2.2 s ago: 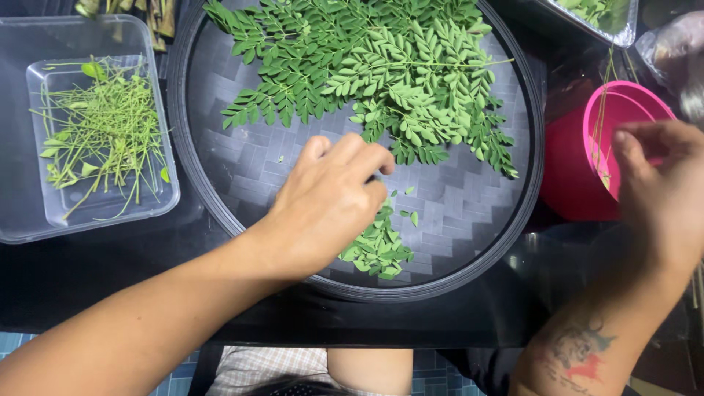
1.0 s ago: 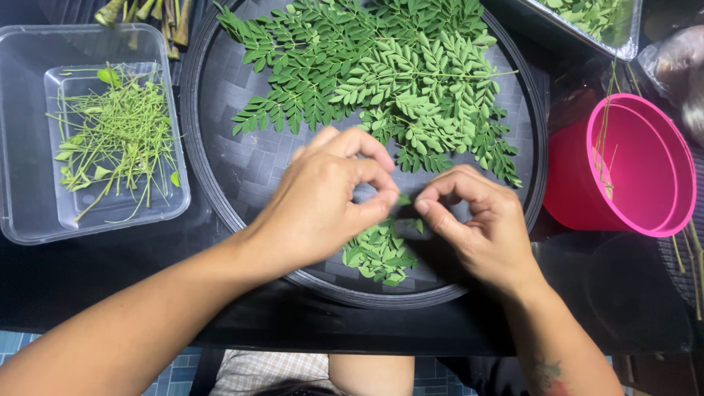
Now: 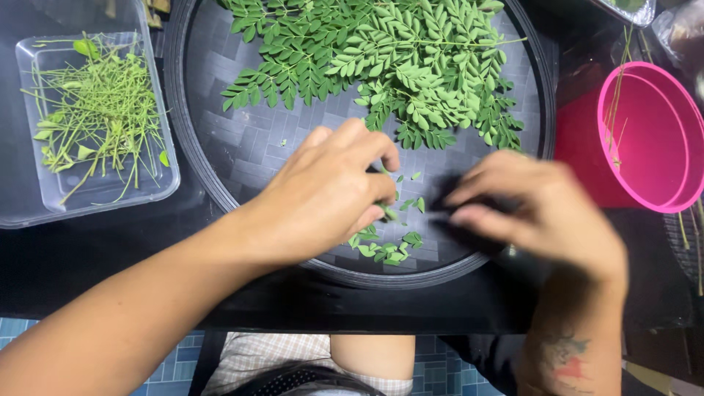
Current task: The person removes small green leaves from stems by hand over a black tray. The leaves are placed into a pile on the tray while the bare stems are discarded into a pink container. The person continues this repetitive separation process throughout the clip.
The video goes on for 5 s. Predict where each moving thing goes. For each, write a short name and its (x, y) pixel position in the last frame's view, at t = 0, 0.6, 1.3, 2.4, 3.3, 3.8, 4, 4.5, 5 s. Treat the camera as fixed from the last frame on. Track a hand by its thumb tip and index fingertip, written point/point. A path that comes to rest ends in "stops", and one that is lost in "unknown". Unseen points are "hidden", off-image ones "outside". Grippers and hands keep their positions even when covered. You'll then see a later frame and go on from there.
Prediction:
left hand: (377, 224)/(388, 204) (403, 232)/(397, 211) (401, 193)/(396, 186) (363, 232)/(359, 209) (329, 231)/(339, 171) (340, 218)/(352, 188) (367, 250)/(375, 222) (374, 231)/(372, 220) (390, 230)/(382, 213)
right hand: (466, 223)/(461, 201) (421, 217)/(420, 213) (421, 196)/(428, 186) (641, 142)/(637, 141) (391, 228)/(396, 201) (414, 203)/(404, 198) (414, 204)/(403, 198) (406, 222)/(401, 207) (404, 215)/(403, 212)

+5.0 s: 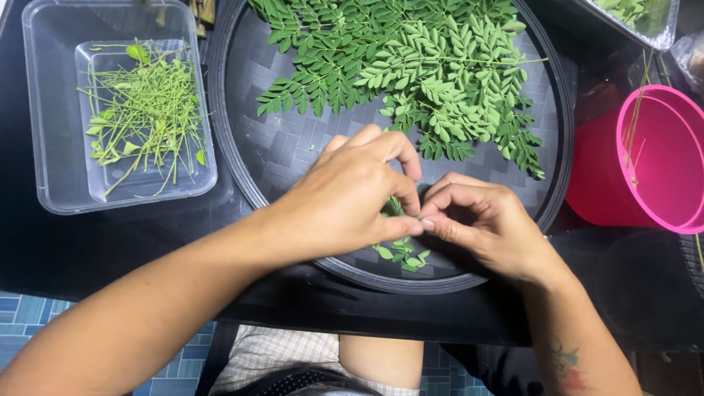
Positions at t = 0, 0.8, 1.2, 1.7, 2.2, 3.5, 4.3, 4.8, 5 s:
pale green moringa frond: (445, 69) (445, 69) (445, 69) (445, 69) (461, 60) (452, 50) (435, 49) stops
left hand: (413, 234)/(406, 217) (393, 167)/(387, 164) (165, 102)/(149, 84) (364, 207)/(364, 200) (413, 112)/(434, 71) (410, 33)/(413, 31) (419, 120)/(419, 94) (403, 122)/(400, 117) (405, 115)/(405, 111)
right hand: (426, 222)/(425, 219) (432, 241)/(433, 220) (415, 212)/(409, 189) (466, 161)/(468, 141) (489, 96)/(486, 95) (506, 80)/(512, 21) (438, 109)/(434, 105) (454, 97)/(449, 105) (470, 88)/(459, 90)

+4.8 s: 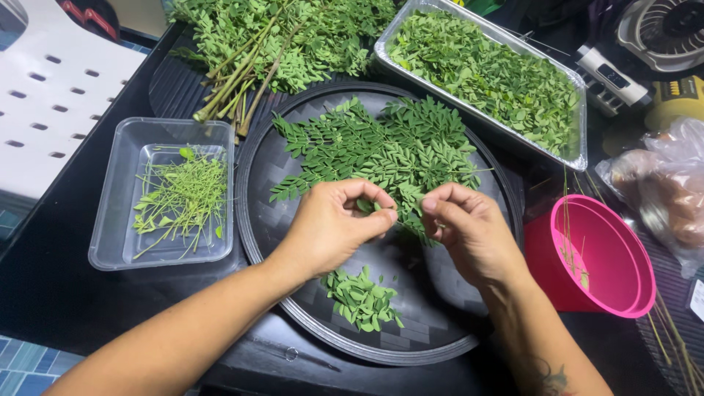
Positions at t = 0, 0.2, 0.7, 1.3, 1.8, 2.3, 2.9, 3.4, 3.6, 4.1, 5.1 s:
small moringa sprig: (396, 207) (405, 205) (366, 221) (389, 213) (389, 215) hidden hidden hidden hidden hidden hidden
small moringa sprig: hidden hidden hidden hidden hidden (339, 249) (338, 243) (359, 240) (370, 245) (371, 246) hidden
left hand: (393, 217)/(391, 214) (394, 212)/(394, 209) (376, 235)/(374, 227) (390, 230)/(388, 220) (386, 226)/(381, 218) (249, 150)/(258, 145) (328, 238)/(332, 224) (349, 238)/(341, 235) (361, 244)/(356, 242) (358, 248)/(354, 245) (349, 234)/(341, 230)
right hand: (429, 201)/(426, 206) (439, 195)/(431, 196) (463, 180)/(458, 182) (413, 212)/(407, 211) (411, 213)/(404, 213) (389, 269)/(382, 261) (393, 267)/(372, 259) (382, 250)/(374, 231) (379, 252)/(377, 241) (380, 248)/(382, 248) (514, 235)/(517, 231)

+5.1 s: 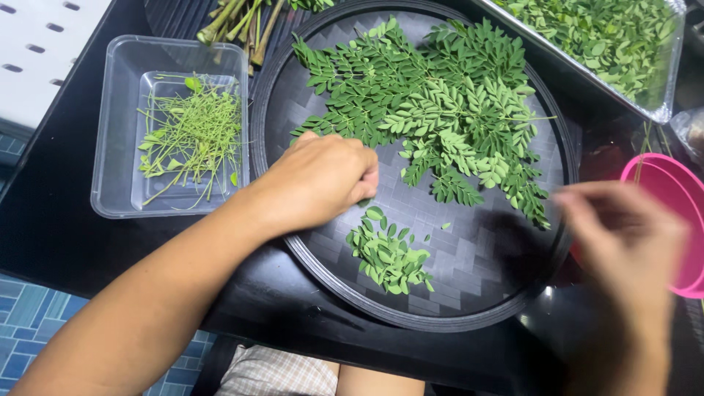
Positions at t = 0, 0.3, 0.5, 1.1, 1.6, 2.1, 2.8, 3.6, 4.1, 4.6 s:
small moringa sprig: hidden (414, 202) (431, 200) (439, 198) (437, 227) (435, 227) (434, 233) (439, 231) hidden hidden
left hand: (374, 192)/(365, 186) (422, 187)/(416, 186) (429, 191)/(424, 188) (432, 180)/(435, 175) (438, 229)/(441, 218) (429, 217)/(432, 213) (422, 233)/(420, 225) (430, 226)/(422, 220) (213, 129)/(207, 130) (341, 194)/(335, 194)
right hand: (569, 203)/(573, 198) (425, 227)/(420, 212) (435, 212)/(426, 219) (449, 207)/(437, 212) (445, 232)/(432, 239) (448, 234)/(437, 241) (444, 236)/(433, 248) (447, 238)/(437, 248) (420, 246)/(406, 220) (441, 244)/(428, 228)

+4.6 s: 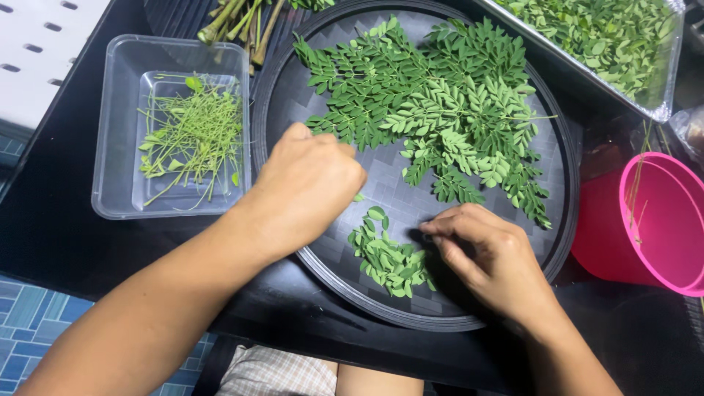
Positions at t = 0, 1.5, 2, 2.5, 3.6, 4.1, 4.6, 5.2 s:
dark green moringa sprig: (456, 186) (456, 186) (456, 186) (458, 197) (470, 204) (452, 206) (440, 211) (436, 222)
left hand: (343, 192)/(337, 193) (382, 232)/(386, 228) (460, 190)/(451, 168) (466, 184)/(460, 172) (492, 233)/(499, 184) (476, 229)/(466, 213) (450, 225)/(446, 213) (450, 243)/(452, 228)
right hand: (444, 243)/(431, 227) (669, 201)/(681, 210) (578, 187)/(583, 183) (505, 206)/(500, 173) (498, 210)/(498, 198) (481, 221)/(488, 205) (490, 217)/(497, 204) (465, 238)/(459, 231)

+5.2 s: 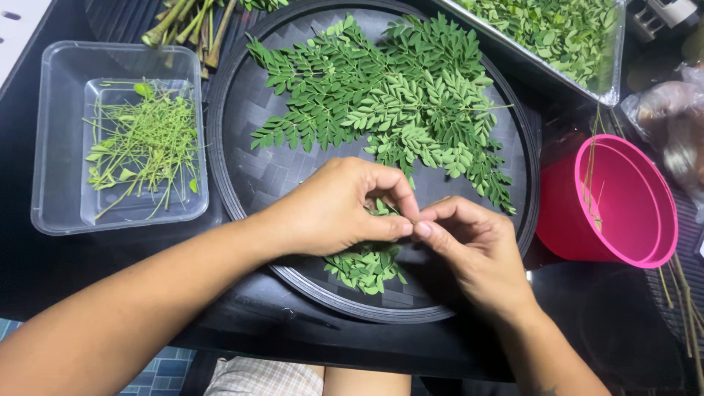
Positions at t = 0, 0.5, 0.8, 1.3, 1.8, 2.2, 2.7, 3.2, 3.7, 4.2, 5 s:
dark green moringa sprig: (396, 215) (394, 210) (365, 195) hidden hidden hidden hidden hidden hidden hidden hidden
tiny moringa sprig: hidden hidden hidden hidden (345, 177) (420, 225) (415, 228) (410, 229) hidden hidden hidden
tiny moringa sprig: hidden hidden hidden (362, 202) (362, 202) hidden hidden hidden hidden (368, 206) (408, 220)
left hand: (406, 232)/(408, 218) (398, 222)/(399, 212) (380, 207)/(380, 195) (339, 171)/(357, 155) (345, 168)/(354, 153) (412, 215)/(412, 205) (410, 222)/(410, 210) (406, 223)/(402, 211) (382, 219)/(397, 210) (358, 213)/(350, 194) (401, 218)/(408, 192)
right hand: (424, 227)/(418, 221) (438, 220)/(435, 222) (520, 209)/(518, 206) (596, 204)/(602, 200) (498, 189)/(499, 180) (431, 231)/(433, 210) (424, 240)/(429, 235) (418, 241)/(416, 236) (570, 200)/(571, 201) (606, 189)/(614, 186) (419, 224)/(419, 215)

